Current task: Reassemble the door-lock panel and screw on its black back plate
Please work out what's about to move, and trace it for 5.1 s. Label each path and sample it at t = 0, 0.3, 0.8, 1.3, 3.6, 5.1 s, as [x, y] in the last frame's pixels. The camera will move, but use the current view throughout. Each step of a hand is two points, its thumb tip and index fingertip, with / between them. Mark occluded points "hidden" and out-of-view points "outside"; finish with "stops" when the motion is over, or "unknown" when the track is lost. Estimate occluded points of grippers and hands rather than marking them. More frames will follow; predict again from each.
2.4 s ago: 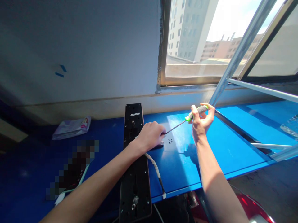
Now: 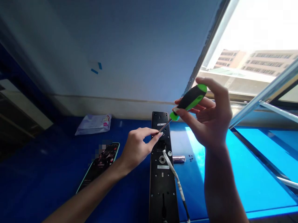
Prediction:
green and black screwdriver: [183, 107] [178, 106] [163, 112] [160, 111] [166, 110] [164, 111]
left hand: [160, 134]/[161, 133] [152, 129]/[159, 126] [138, 133]/[153, 131] [144, 130]/[155, 126] [142, 119]/[156, 131] [137, 114]/[156, 130]
right hand: [175, 115]/[194, 83] [172, 116]/[186, 87] [161, 122]/[165, 96] [166, 115]/[160, 93] [169, 110]/[163, 94] [163, 115]/[161, 97]

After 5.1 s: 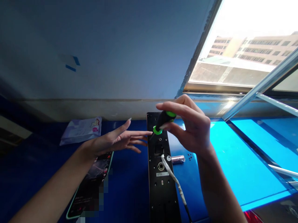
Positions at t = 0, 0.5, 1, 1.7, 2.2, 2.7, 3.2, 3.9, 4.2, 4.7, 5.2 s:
green and black screwdriver: [162, 123] [157, 124] [157, 129] [158, 133] [167, 125] [226, 125] [217, 135] [211, 134] [208, 135] [211, 134] [215, 134]
left hand: [130, 120]/[152, 134] [132, 120]/[154, 136] [134, 117]/[153, 138] [131, 116]/[151, 137] [133, 117]/[153, 137] [151, 131]/[150, 130] [191, 158]/[186, 157] [191, 162]/[187, 157] [190, 164]/[186, 158] [193, 165]/[193, 158] [192, 166]/[190, 158]
right hand: [160, 126]/[156, 106] [160, 131]/[151, 107] [157, 137]/[148, 119] [158, 140]/[146, 124] [167, 131]/[162, 112] [220, 129]/[235, 107] [214, 137]/[215, 129] [208, 135]/[209, 129] [205, 134]/[206, 128] [206, 132]/[210, 127] [213, 132]/[216, 126]

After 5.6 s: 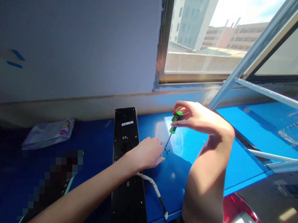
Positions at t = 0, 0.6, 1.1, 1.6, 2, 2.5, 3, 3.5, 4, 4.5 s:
green and black screwdriver: [174, 126] [184, 126] [163, 122] [138, 120] [125, 124] [118, 126] [133, 120] [123, 118] [121, 115] [127, 113]
small black screw: hidden [170, 147] [133, 161] [121, 158] [113, 162] [116, 160] [109, 154] [101, 142] [108, 140] [112, 140]
left hand: [163, 159]/[160, 153] [167, 163]/[166, 154] [149, 155]/[148, 143] [135, 160]/[132, 151] [131, 156]/[132, 157] [132, 154]/[133, 158] [130, 154]/[128, 148] [131, 153]/[132, 144] [125, 148]/[115, 134] [124, 147]/[119, 133]
right hand: [171, 124]/[176, 118] [180, 123]/[187, 118] [159, 122]/[167, 99] [135, 115]/[144, 90] [123, 121]/[130, 98] [120, 133]/[119, 100] [140, 130]/[128, 96] [128, 128]/[115, 99] [121, 118]/[109, 95] [127, 112]/[121, 95]

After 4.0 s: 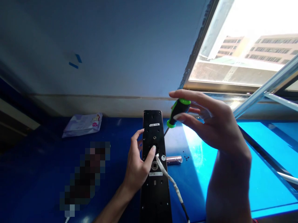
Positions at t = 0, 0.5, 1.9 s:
right hand: [174, 118]/[168, 97] [178, 114]/[176, 98] [183, 105]/[168, 89]

